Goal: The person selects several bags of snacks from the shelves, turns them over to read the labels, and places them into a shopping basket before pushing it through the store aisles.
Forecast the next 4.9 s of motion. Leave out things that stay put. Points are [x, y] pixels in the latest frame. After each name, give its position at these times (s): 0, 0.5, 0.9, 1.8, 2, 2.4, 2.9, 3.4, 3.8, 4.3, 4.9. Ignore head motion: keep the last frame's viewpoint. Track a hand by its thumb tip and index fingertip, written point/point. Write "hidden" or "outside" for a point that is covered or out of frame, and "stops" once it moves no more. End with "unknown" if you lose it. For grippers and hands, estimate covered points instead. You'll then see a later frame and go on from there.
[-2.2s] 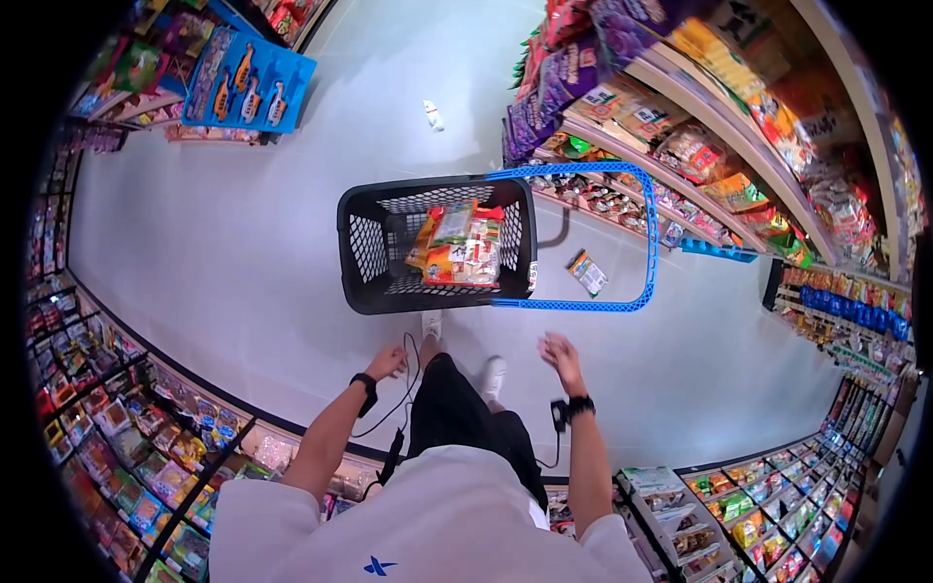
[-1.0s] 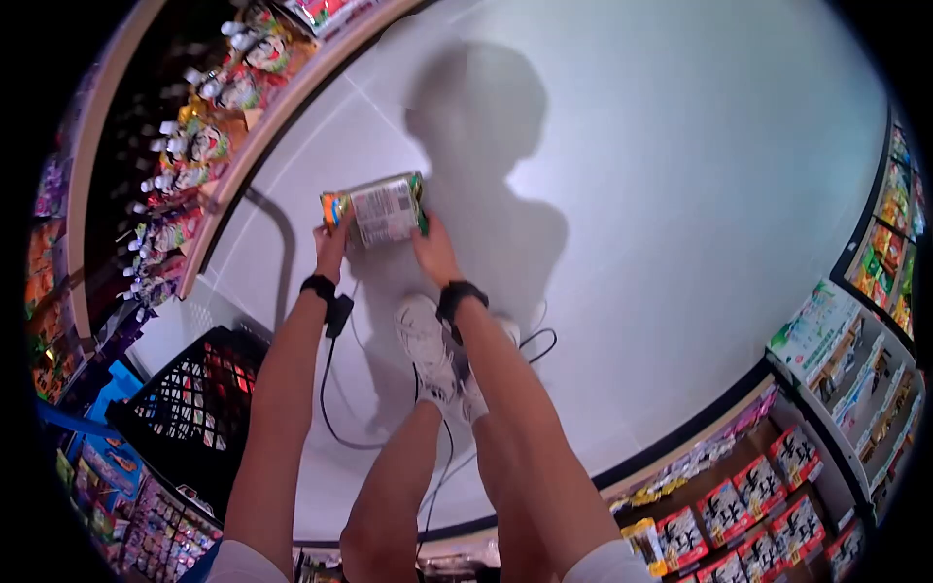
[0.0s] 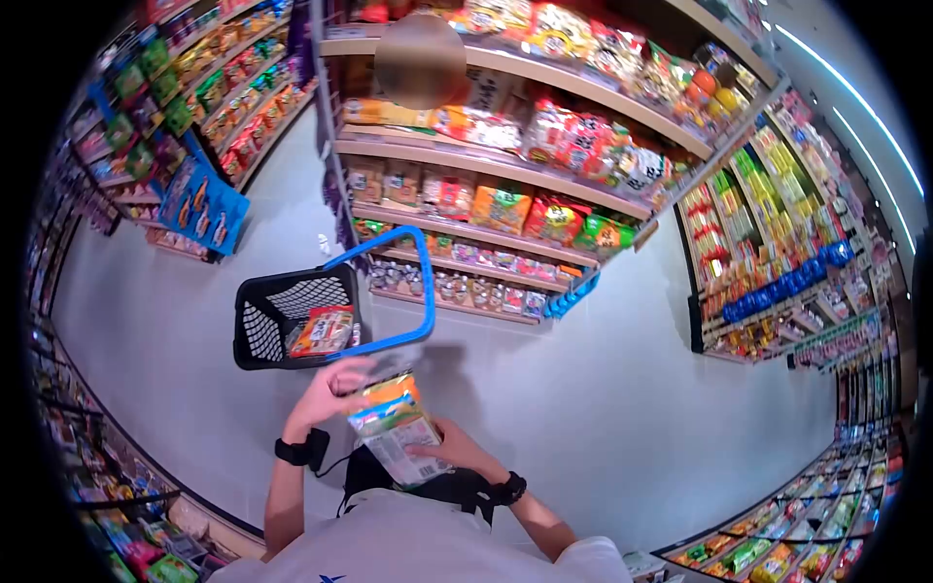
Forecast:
green and orange snack bag: [397, 429] [302, 437] [274, 429] [377, 328] [331, 311] [270, 295] [270, 295] hidden hidden hidden hidden
black shopping basket with blue handle: [300, 316] [300, 316] [300, 316] [300, 316] [300, 316] [300, 316] [286, 304] [234, 312] [211, 316] [160, 281] [117, 281]
left hand: [366, 399]/[366, 363] [273, 470]/[265, 434] [263, 493]/[250, 451] [344, 380]/[332, 353] [303, 348]/[296, 336] [298, 367]/[300, 370] [332, 420]/[340, 419] [311, 348]/[293, 345] [295, 351]/[294, 358] [205, 280]/[205, 285] [141, 282]/[141, 286]
right hand: [412, 447]/[415, 418] [305, 439]/[310, 424] [260, 432]/[270, 415] [381, 324]/[385, 314] [352, 349]/[350, 340] [389, 293]/[386, 285] [435, 282]/[423, 286] [346, 326]/[338, 326] [308, 310]/[307, 304] [211, 256]/[212, 250] [147, 257]/[149, 256]

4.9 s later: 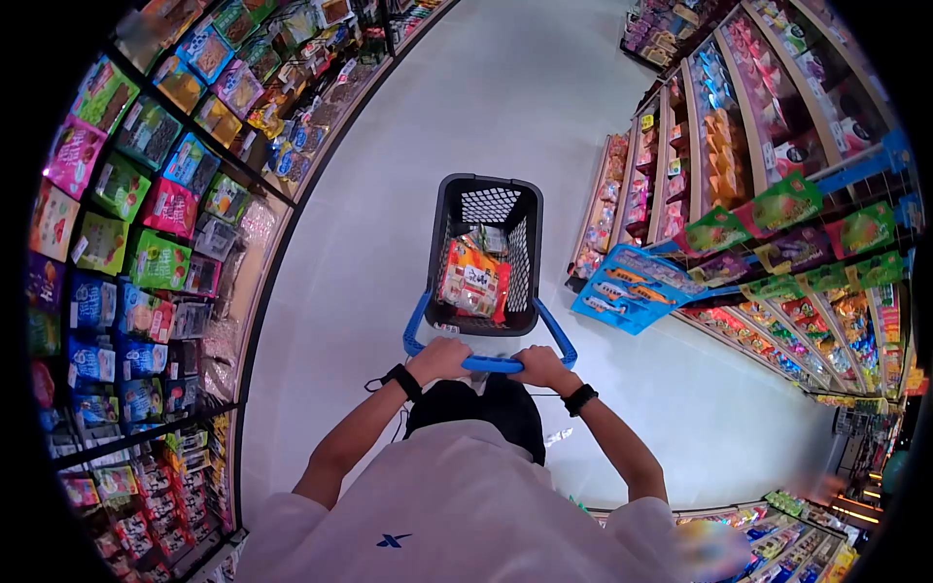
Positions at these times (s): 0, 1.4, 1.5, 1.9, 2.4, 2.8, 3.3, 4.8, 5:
black shopping basket with blue handle: [485, 254] [517, 39] [519, 30] [526, 2] outside outside outside outside outside
left hand: [463, 372]/[458, 365] [503, 36]/[499, 36] [507, 23]/[504, 23] outside outside outside outside outside outside
right hand: [509, 378]/[515, 368] [527, 35]/[531, 39] [530, 23]/[534, 26] outside outside outside outside outside outside

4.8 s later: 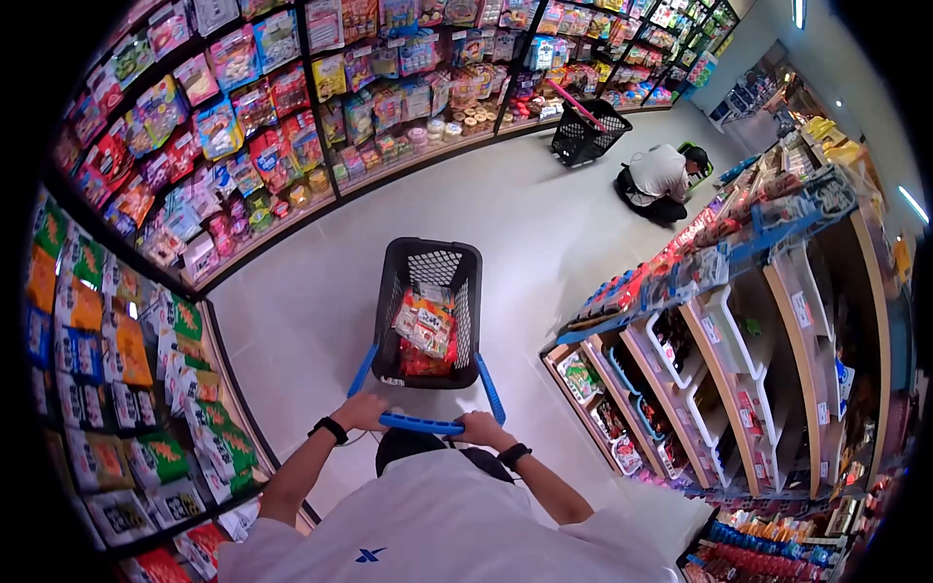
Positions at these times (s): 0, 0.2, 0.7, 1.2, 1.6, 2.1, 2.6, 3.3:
black shopping basket with blue handle: [429, 312] [430, 292] [447, 237] [498, 208] [546, 197] [581, 208] [587, 212] [587, 212]
left hand: [387, 427]/[379, 418] [363, 363]/[355, 355] [376, 227]/[380, 227] [446, 138]/[450, 139] [501, 135]/[506, 136] [533, 123]/[543, 122] [549, 90]/[555, 90] [582, 81]/[581, 82]
right hand: [449, 440]/[457, 431] [421, 391]/[427, 384] [425, 265]/[430, 265] [464, 173]/[471, 181] [523, 164]/[527, 170] [558, 179]/[565, 183] [564, 134]/[565, 137] [596, 97]/[598, 100]

